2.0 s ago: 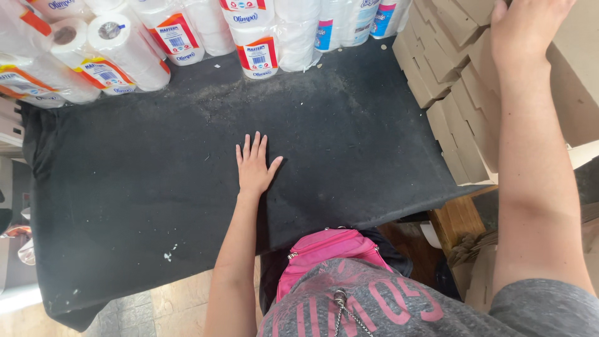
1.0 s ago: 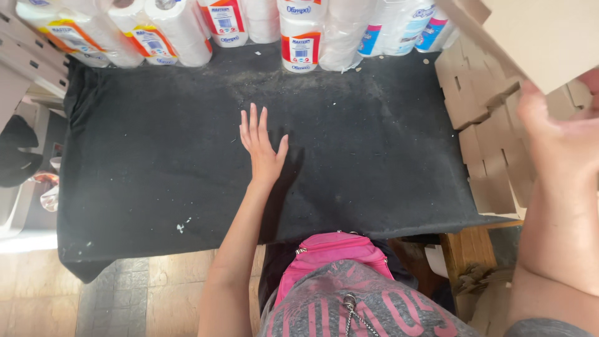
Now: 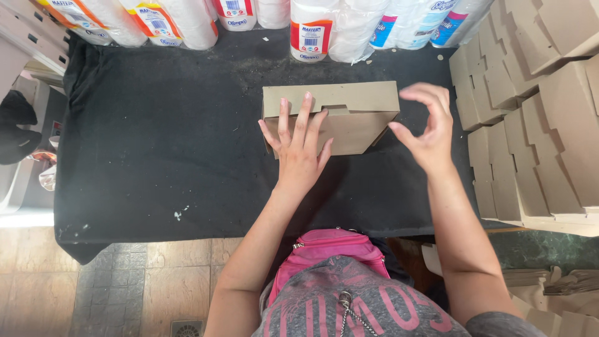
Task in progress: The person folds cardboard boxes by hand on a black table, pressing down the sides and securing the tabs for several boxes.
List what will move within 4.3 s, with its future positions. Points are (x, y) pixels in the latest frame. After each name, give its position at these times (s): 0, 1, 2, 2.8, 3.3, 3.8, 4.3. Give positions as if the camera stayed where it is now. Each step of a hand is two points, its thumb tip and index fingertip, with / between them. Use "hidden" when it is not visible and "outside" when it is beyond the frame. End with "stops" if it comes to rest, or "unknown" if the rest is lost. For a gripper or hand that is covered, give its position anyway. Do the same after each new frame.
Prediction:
brown cardboard clamshell box: (331, 116) (327, 100) (327, 99) (329, 99) (326, 123) (328, 138) (343, 109)
left hand: (329, 136)/(327, 113) (327, 135)/(328, 129) (300, 130)/(289, 104) (274, 101)/(272, 84) (298, 174)/(300, 148) (255, 197)/(257, 187) (296, 166)/(294, 160)
right hand: (386, 125)/(397, 91) (372, 86)/(389, 64) (390, 102)/(387, 116) (433, 98)/(410, 112) (407, 93)/(395, 96) (389, 115)/(388, 115) (380, 164)/(382, 156)

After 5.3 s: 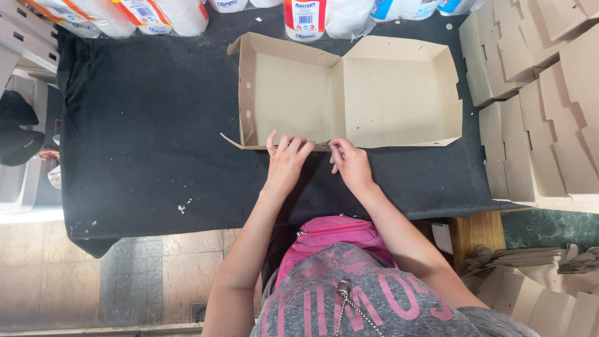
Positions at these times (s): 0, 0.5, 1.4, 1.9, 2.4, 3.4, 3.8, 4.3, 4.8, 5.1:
brown cardboard clamshell box: (343, 95) (345, 93) (309, 109) (269, 103) (272, 100) (271, 99) (270, 99) (294, 113) (258, 104) (256, 101)
left hand: (305, 147)/(309, 148) (311, 149)/(319, 148) (257, 160)/(269, 153) (324, 166)/(330, 160) (339, 165)/(354, 151) (344, 150)/(350, 140) (333, 102)/(333, 100) (328, 47)/(319, 52) (169, 31)/(184, 42) (134, 109)/(173, 102)
right hand: (333, 149)/(330, 146) (337, 149)/(333, 147) (371, 161)/(372, 150) (338, 153)/(331, 149) (372, 153)/(369, 149) (394, 151)/(391, 154) (386, 142)/(392, 125) (420, 135)/(429, 115) (337, 187)/(326, 180) (321, 211)/(312, 202)

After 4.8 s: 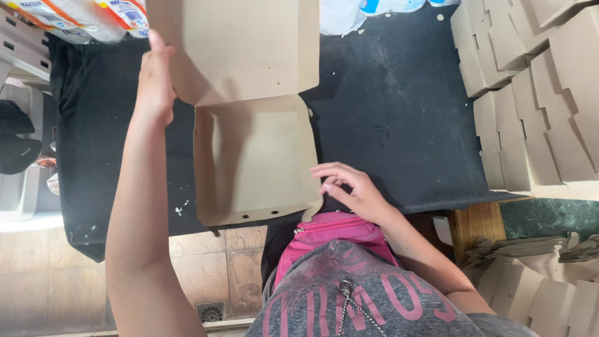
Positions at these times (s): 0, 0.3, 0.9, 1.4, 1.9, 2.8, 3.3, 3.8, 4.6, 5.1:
brown cardboard clamshell box: (248, 103) (245, 100) (291, 89) (293, 93) (298, 94) (318, 103) (320, 105) (319, 103) (208, 177) (105, 186)
left hand: (153, 33)/(171, 44) (121, 112)/(163, 104) (296, 147)/(289, 137) (303, 136)/(303, 140) (309, 141)/(306, 140) (222, 149)/(223, 150) (196, 165)/(206, 163) (210, 130)/(210, 120) (140, 276)/(126, 264) (138, 285)/(118, 289)
right hand: (328, 183)/(317, 176) (315, 208)/(305, 199) (373, 145)/(381, 149) (374, 140)/(381, 146) (385, 137)/(395, 144) (292, 178)/(281, 161) (284, 190)/(275, 176) (375, 160)/(378, 142) (313, 166)/(303, 147) (186, 169)/(169, 141)

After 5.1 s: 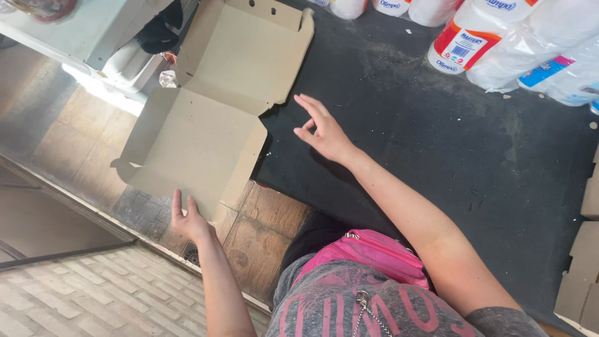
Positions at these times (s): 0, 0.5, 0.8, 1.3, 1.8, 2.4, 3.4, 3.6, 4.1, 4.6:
brown cardboard clamshell box: (220, 105) (218, 113) (221, 107) (228, 103) (224, 92) (334, 69) stops
left hand: (190, 199)/(174, 193) (182, 205)/(167, 199) (182, 200)/(166, 192) (193, 198)/(176, 189) (191, 182)/(177, 175) (291, 152)/(271, 131) (420, 169)/(429, 157) stops
right hand: (299, 129)/(300, 98) (337, 152)/(334, 136) (310, 116)/(308, 102) (295, 81)/(296, 75) (300, 106)/(299, 98) (430, 195)/(426, 184) outside outside outside outside

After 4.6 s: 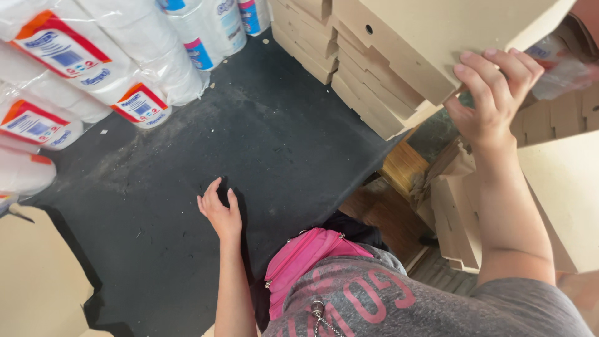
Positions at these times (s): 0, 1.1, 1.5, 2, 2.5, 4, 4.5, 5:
brown cardboard clamshell box: (440, 37) (199, 177) (202, 177) (190, 174) (175, 169) (182, 171) (184, 172) (185, 176)
left hand: (228, 191)/(220, 180) (203, 212)/(198, 199) (202, 204)/(197, 188) (216, 202)/(196, 186) (178, 227)/(143, 217) (168, 235)/(132, 218) (164, 235)/(133, 216) (157, 227)/(161, 231)
right hand: (468, 82)/(457, 69) (252, 161)/(236, 119) (253, 160)/(237, 114) (248, 175)/(239, 122) (245, 162)/(232, 149) (248, 130)/(252, 147) (273, 116)/(269, 138) (275, 119)/(270, 143)

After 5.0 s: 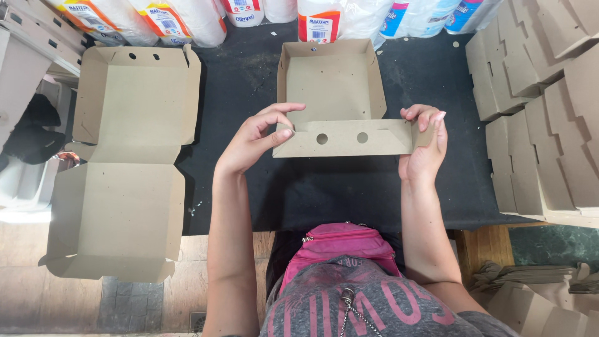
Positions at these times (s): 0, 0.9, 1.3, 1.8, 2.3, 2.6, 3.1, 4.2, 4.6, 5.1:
brown cardboard clamshell box: (339, 108) (335, 134) (356, 131) (348, 107) (345, 103) (345, 105) (345, 103) (294, 108) stops
left hand: (291, 131)/(290, 137) (289, 206)/(296, 196) (263, 191)/(265, 191) (315, 177)/(316, 170) (308, 154)/(312, 153) (308, 155)/(316, 153) (308, 154)/(317, 152) (337, 176)/(347, 166) (343, 171)/(357, 157) (344, 171)/(362, 156)
right hand: (449, 115)/(423, 132) (380, 92)/(380, 99) (427, 118)/(422, 113) (395, 154)/(398, 148) (352, 172)/(349, 160) (336, 165)/(334, 152) (340, 155)/(331, 153) (353, 159)/(350, 155) (395, 155)/(391, 152) (388, 153)/(392, 150)

